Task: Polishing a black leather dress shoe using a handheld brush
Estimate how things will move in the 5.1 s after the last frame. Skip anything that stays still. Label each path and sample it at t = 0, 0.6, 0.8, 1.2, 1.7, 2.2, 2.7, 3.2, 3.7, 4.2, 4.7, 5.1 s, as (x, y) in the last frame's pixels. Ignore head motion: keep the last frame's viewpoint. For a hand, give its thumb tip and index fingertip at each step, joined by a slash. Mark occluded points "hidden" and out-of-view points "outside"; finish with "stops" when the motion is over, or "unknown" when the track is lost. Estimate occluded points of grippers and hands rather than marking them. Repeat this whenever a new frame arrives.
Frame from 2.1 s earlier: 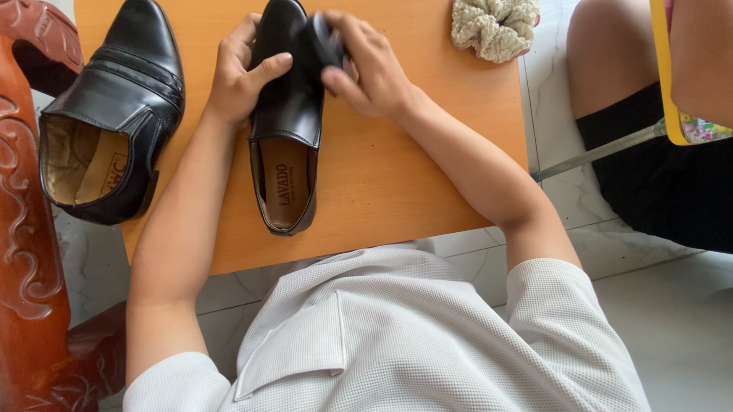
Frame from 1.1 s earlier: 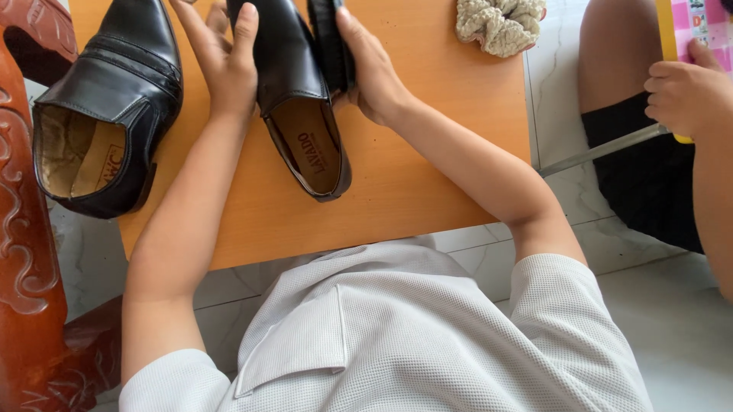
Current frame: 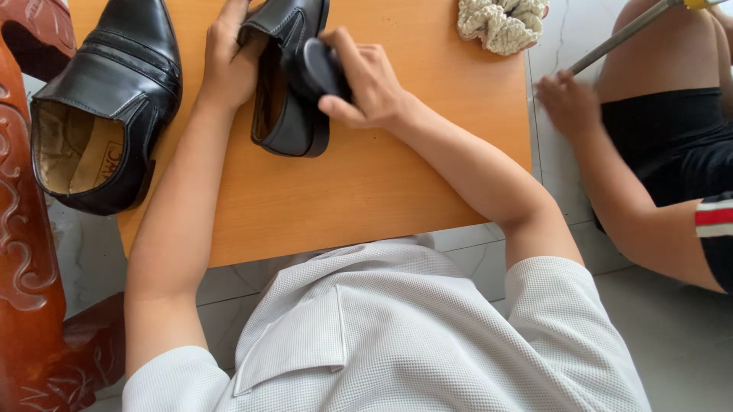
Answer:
black oval shoe brush: (322, 70) (331, 28) (323, 87) (323, 91) (320, 58) (335, 29) (331, 32) (329, 39) (325, 65) (324, 71) (328, 45) (324, 54)
left hand: (267, 31)/(275, 6) (267, 33)/(271, 17) (264, 39)/(273, 1) (266, 34)/(274, 2) (267, 34)/outside (270, 31)/outside (267, 34)/(271, 15) (266, 36)/(275, 14) (264, 34)/(268, 25) (269, 29)/(272, 23) (268, 34)/(274, 18) (267, 30)/(276, 16)
right hand: (319, 95)/(325, 44) (325, 47)/(349, 36) (324, 115)/(341, 75) (322, 119)/(339, 75) (316, 87)/(343, 58) (323, 57)/(352, 41) (321, 64)/(352, 47) (321, 73)/(349, 52) (322, 92)/(344, 61) (321, 97)/(342, 63) (325, 71)/(349, 49) (320, 81)/(341, 49)

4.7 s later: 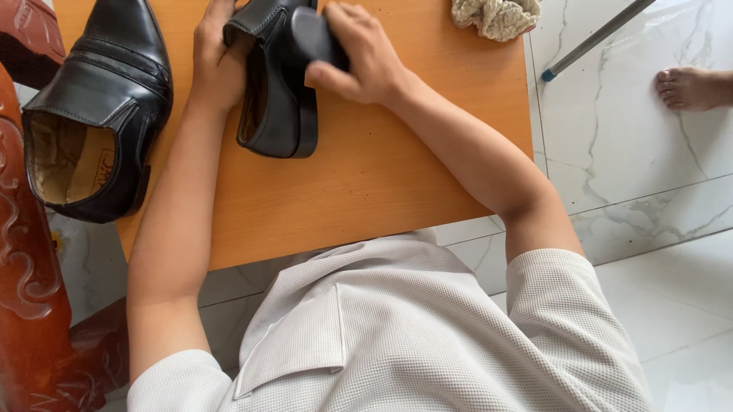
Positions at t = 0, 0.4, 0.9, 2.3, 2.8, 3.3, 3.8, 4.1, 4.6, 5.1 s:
black oval shoe brush: (314, 39) (311, 48) (327, 25) (315, 30) (321, 16) (309, 51) (311, 73) (311, 50) (310, 65) (316, 33)
left hand: (253, 30)/(259, 13) (252, 25)/(261, 11) (253, 23)/(260, 12) (254, 17)/outside (255, 18)/outside (255, 20)/outside (258, 21)/outside (258, 18)/outside (257, 19)/outside (253, 30)/outside
right hand: (311, 66)/(337, 41) (306, 76)/(328, 42) (316, 43)/(339, 28) (309, 61)/(332, 37) (309, 51)/(340, 34) (307, 81)/(337, 49) (308, 105)/(328, 59) (309, 83)/(335, 49) (307, 97)/(332, 57) (309, 65)/(336, 40)

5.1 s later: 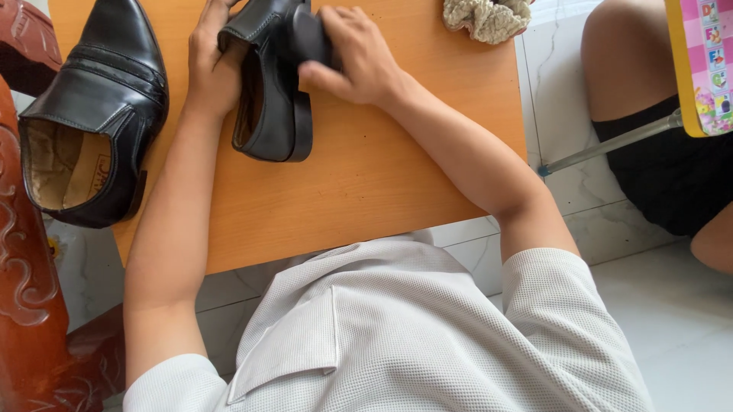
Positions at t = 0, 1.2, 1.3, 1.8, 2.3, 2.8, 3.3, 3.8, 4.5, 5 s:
black oval shoe brush: (309, 39) (307, 42) (310, 31) (314, 29) (310, 42) (303, 66) (304, 42) (312, 32) (308, 36) (307, 37)
left hand: (248, 36)/outside (251, 26)/outside (250, 29)/outside (253, 31)/outside (250, 32)/outside (247, 33)/(254, 1) (245, 35)/(250, 20) (246, 37)/(250, 17) (246, 36)/outside (249, 32)/(251, 1)
right hand: (303, 70)/(329, 45) (299, 75)/(327, 49) (300, 60)/(332, 43) (302, 61)/(328, 40) (302, 76)/(325, 47) (299, 97)/(322, 60) (300, 74)/(326, 49) (304, 62)/(334, 45) (299, 64)/(331, 47) (297, 75)/(323, 47)

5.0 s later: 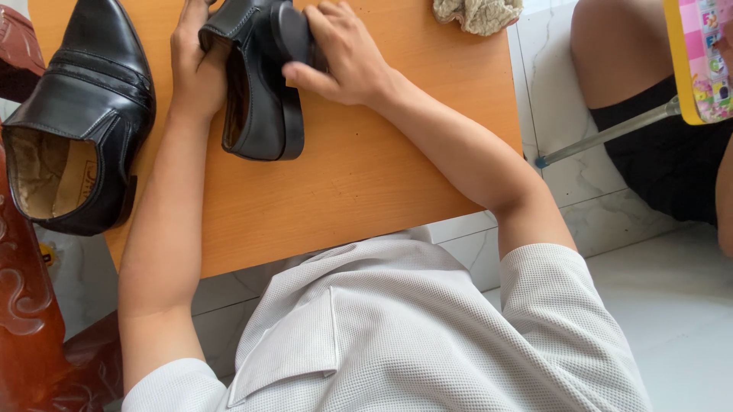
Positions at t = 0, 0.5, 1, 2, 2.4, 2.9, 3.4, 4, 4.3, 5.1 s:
black oval shoe brush: (292, 34) (288, 58) (299, 20) (289, 50) (290, 49) (289, 59) (295, 32) (287, 54) (295, 28) (301, 21)
right hand: (284, 74)/(310, 44) (283, 88)/(308, 51) (288, 53)/(313, 30) (283, 81)/(312, 50) (287, 80)/(315, 49) (287, 88)/(311, 51) (288, 62)/(316, 40) (286, 87)/(307, 47) (288, 67)/(313, 36) (287, 47)/(314, 27)

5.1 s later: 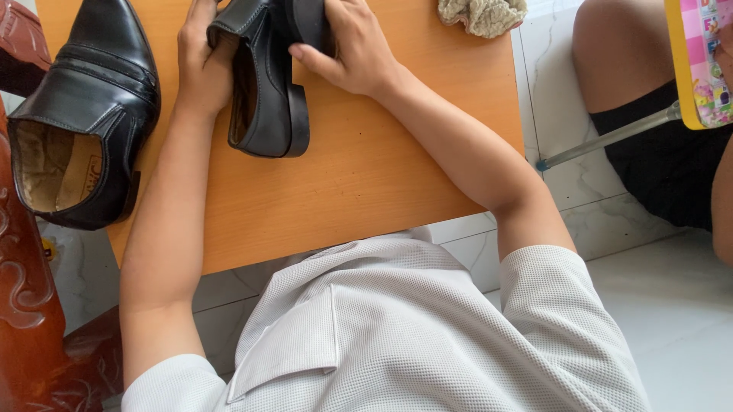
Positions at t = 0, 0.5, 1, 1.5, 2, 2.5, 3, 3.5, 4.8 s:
plain black leather dress shoe: (265, 61) (263, 61) (262, 62) (265, 57) (276, 88) (260, 98) (265, 105) stops
black oval shoe brush: (307, 21) (297, 40) (295, 55) (308, 15) (312, 53) (293, 82) (294, 32) (289, 23) (284, 55)
left hand: (238, 23)/(242, 5) (236, 25)/(240, 12) (237, 29)/(240, 16) (233, 19)/outside (253, 63)/(263, 21) (233, 62)/(267, 16) (236, 60)/(276, 32) (240, 46)/(278, 45) (242, 43)/(273, 56)
right hand: (293, 46)/(320, 27) (289, 71)/(320, 45) (290, 86)/(319, 52) (296, 49)/(331, 34) (319, 87)/(314, 35) (296, 112)/(312, 67) (290, 63)/(300, 22) (288, 58)/(288, 4) (286, 83)/(275, 15)

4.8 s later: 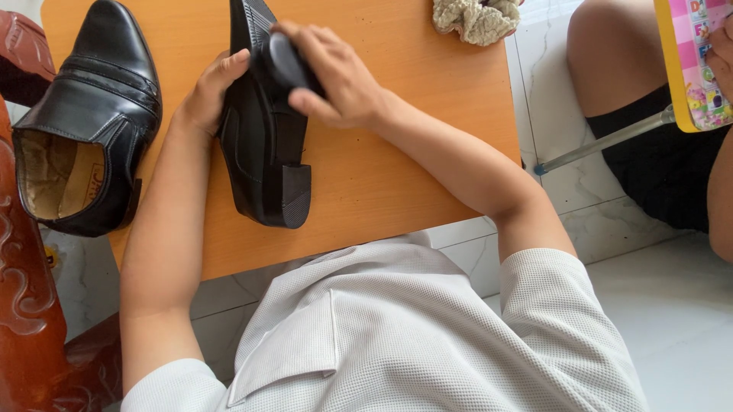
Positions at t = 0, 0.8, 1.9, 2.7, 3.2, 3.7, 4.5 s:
black oval shoe brush: (287, 64) (284, 42) (296, 20) (287, 43) (296, 26) (288, 46) (300, 24)
left hand: (246, 53)/(276, 65) (249, 54)/(278, 39) stops
right hand: (290, 91)/(279, 26) (291, 68)/outside (292, 44)/(294, 5) (293, 66)/(286, 15) (293, 47)/(294, 15) (292, 69)/(286, 16) (294, 46)/(296, 15)

